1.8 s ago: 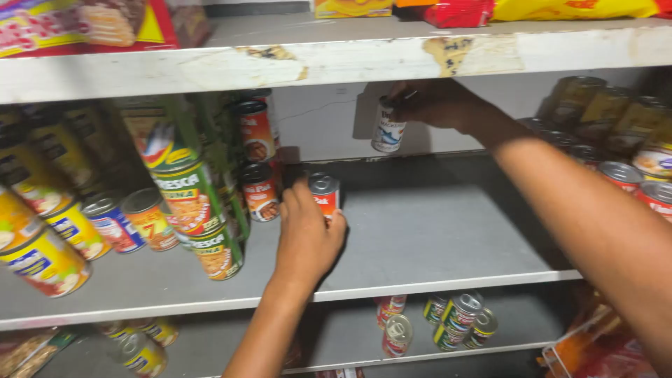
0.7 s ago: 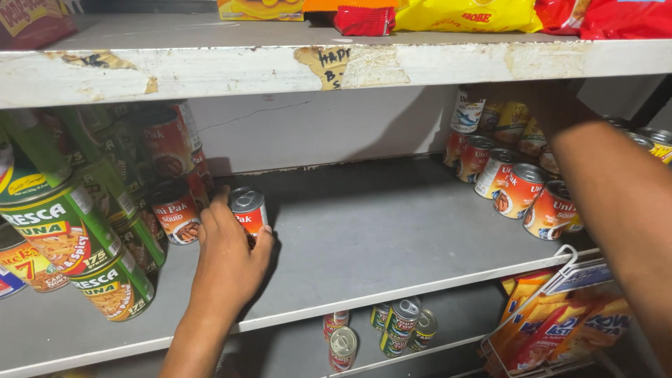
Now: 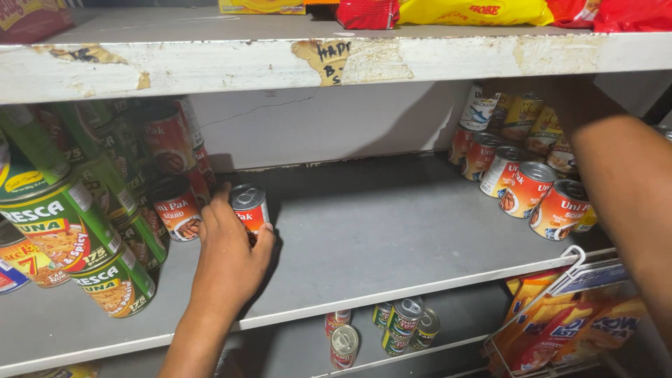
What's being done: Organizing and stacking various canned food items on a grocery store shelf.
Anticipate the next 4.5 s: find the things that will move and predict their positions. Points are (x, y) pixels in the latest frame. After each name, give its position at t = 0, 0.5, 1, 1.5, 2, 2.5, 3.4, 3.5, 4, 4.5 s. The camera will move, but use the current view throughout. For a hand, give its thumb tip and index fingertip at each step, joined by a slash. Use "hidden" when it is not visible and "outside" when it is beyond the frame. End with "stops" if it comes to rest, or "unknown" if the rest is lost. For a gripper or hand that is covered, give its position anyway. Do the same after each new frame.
left hand: (269, 228)/(223, 184) (269, 230)/(223, 185) (267, 230)/(220, 184) (268, 232)/(222, 187) (267, 232)/(219, 187) (267, 232)/(220, 186) (264, 230)/(217, 186) (263, 231)/(217, 187) (264, 231)/(218, 185) (255, 229)/(224, 184)

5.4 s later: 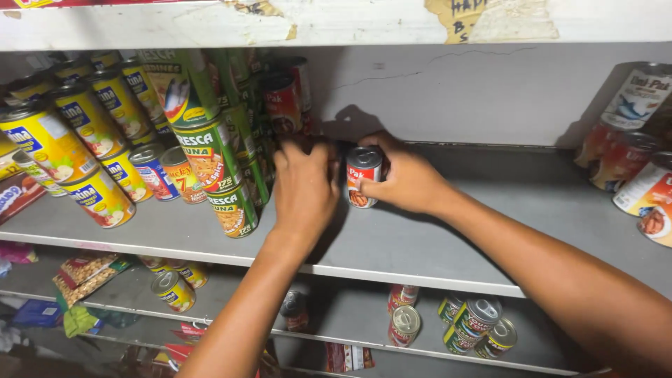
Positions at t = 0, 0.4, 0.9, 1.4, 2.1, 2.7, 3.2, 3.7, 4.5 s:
red Uni-Pak squid can: (363, 176) (386, 172) (457, 177) (597, 142) (647, 109) (647, 112) (642, 110) (642, 112) (648, 112)
red Uni-Pak squid can: (334, 167) (361, 167) (423, 175) (462, 180) (466, 172) stops
left hand: (331, 165)/(327, 153) (366, 168)/(356, 152) (432, 176)/(421, 144) (470, 189)/(462, 154) (470, 185)/(463, 152) (469, 186)/(463, 154) (468, 186)/(461, 153) (468, 186)/(462, 153) (468, 188)/(461, 145)
right hand: (364, 187)/(363, 146) (373, 175)/(381, 146) (453, 177)/(466, 138) (599, 145)/(601, 107) (664, 99)/(657, 48) (663, 103)/(650, 62) (659, 100)/(653, 63) outside (665, 104)/outside

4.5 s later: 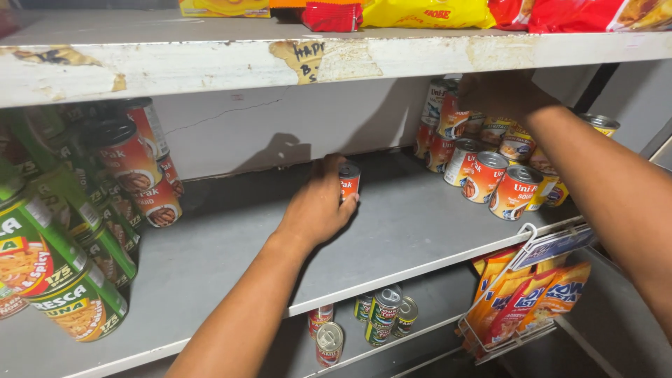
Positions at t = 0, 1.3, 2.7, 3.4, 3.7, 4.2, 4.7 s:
red Uni-Pak squid can: (348, 184) (432, 124) (479, 126) stops
left hand: (355, 196)/(339, 160) (350, 201)/(339, 183) (350, 204)/(340, 185) (350, 204)/(340, 185) (339, 196)/(329, 171) (214, 193)/(198, 180) (202, 209)/(191, 215)
right hand: (459, 108)/(464, 100) (427, 109)/(433, 91) (482, 116)/(483, 96) (479, 114)/(482, 94) (425, 101)/(428, 82) (200, 148)/(203, 105) (112, 174)/(121, 118)

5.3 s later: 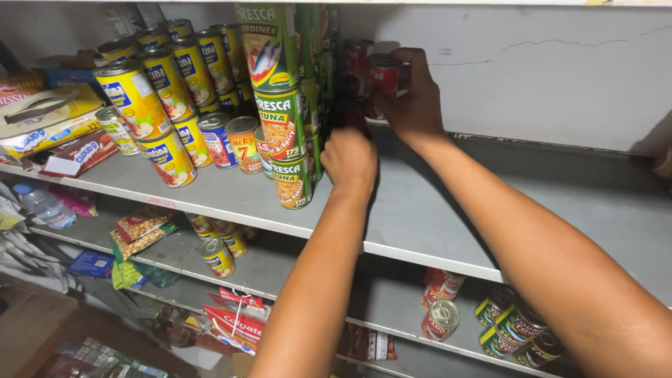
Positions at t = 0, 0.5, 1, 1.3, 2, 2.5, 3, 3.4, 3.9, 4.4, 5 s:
red Uni-Pak squid can: (383, 84) (401, 88) (512, 100) (670, 126) outside outside outside outside stops
red Uni-Pak squid can: hidden hidden (476, 137) (595, 177) (659, 193) (656, 194) (652, 192) outside outside outside outside
left hand: (359, 129)/(354, 116) (384, 136)/(383, 112) (487, 145)/(480, 134) (625, 167)/(602, 156) outside/(660, 170) (663, 198)/(658, 171) (662, 203)/(636, 147) outside outside (660, 248)/(670, 210) (658, 256)/(668, 223)
right hand: (375, 89)/(397, 56) (398, 89)/(405, 60) (499, 100)/(523, 72) (671, 128)/outside outside outside outside outside outside outside outside

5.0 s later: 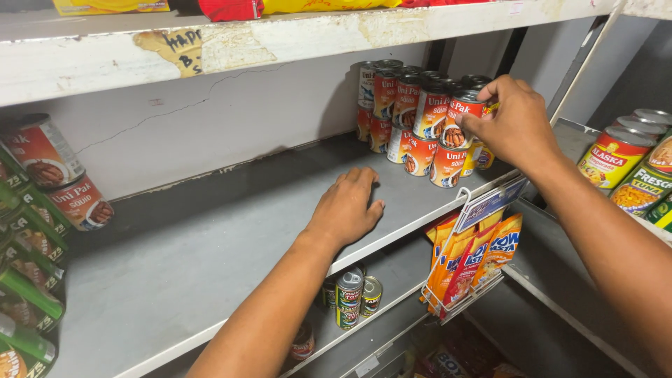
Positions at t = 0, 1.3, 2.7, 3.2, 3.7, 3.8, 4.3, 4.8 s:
red Uni-Pak squid can: (42, 153) (42, 153) (295, 113) (417, 77) (441, 72) (441, 71) (440, 71) (448, 63)
red Uni-Pak squid can: (81, 205) hidden (214, 185) (244, 189) (242, 188) (241, 188) (241, 189) (249, 169)
left hand: (379, 204)/(373, 180) (115, 195)/(42, 183) (220, 184)/(190, 172) (255, 198)/(213, 165) (257, 199)/(226, 173) (257, 200)/(224, 172) (257, 200)/(225, 175) (273, 182)/(232, 168)
right hand: (464, 119)/(488, 99) (81, 168)/(74, 120) (298, 119)/(297, 104) (419, 72)/(413, 48) (447, 74)/(442, 45) (446, 74)/(442, 44) (448, 72)/(445, 43) (493, 61)/(504, 42)

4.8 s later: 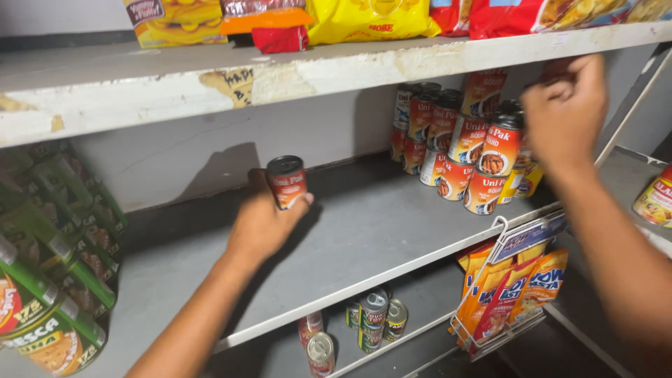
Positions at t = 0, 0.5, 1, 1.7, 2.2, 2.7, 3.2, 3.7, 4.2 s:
red Uni-Pak squid can: (288, 183) (479, 149) (524, 100) (524, 96) (528, 91) hidden hidden hidden hidden
stack of green Fresca cans: (19, 286) (19, 286) (19, 286) (19, 286) (19, 286) (19, 286) (19, 286) outside outside
left hand: (308, 196)/(273, 180) (490, 181)/(443, 144) (430, 222)/(413, 192) (434, 221)/(418, 188) (429, 219)/(413, 187) (305, 214)/(287, 189) (39, 269)/outside (23, 243)/outside (36, 235)/outside
right hand: (534, 91)/(546, 73) (467, 159)/(467, 130) (518, 96)/(530, 68) (517, 93)/(531, 58) (533, 85)/(585, 38) (384, 164)/(401, 144) (81, 209)/(92, 175) outside outside

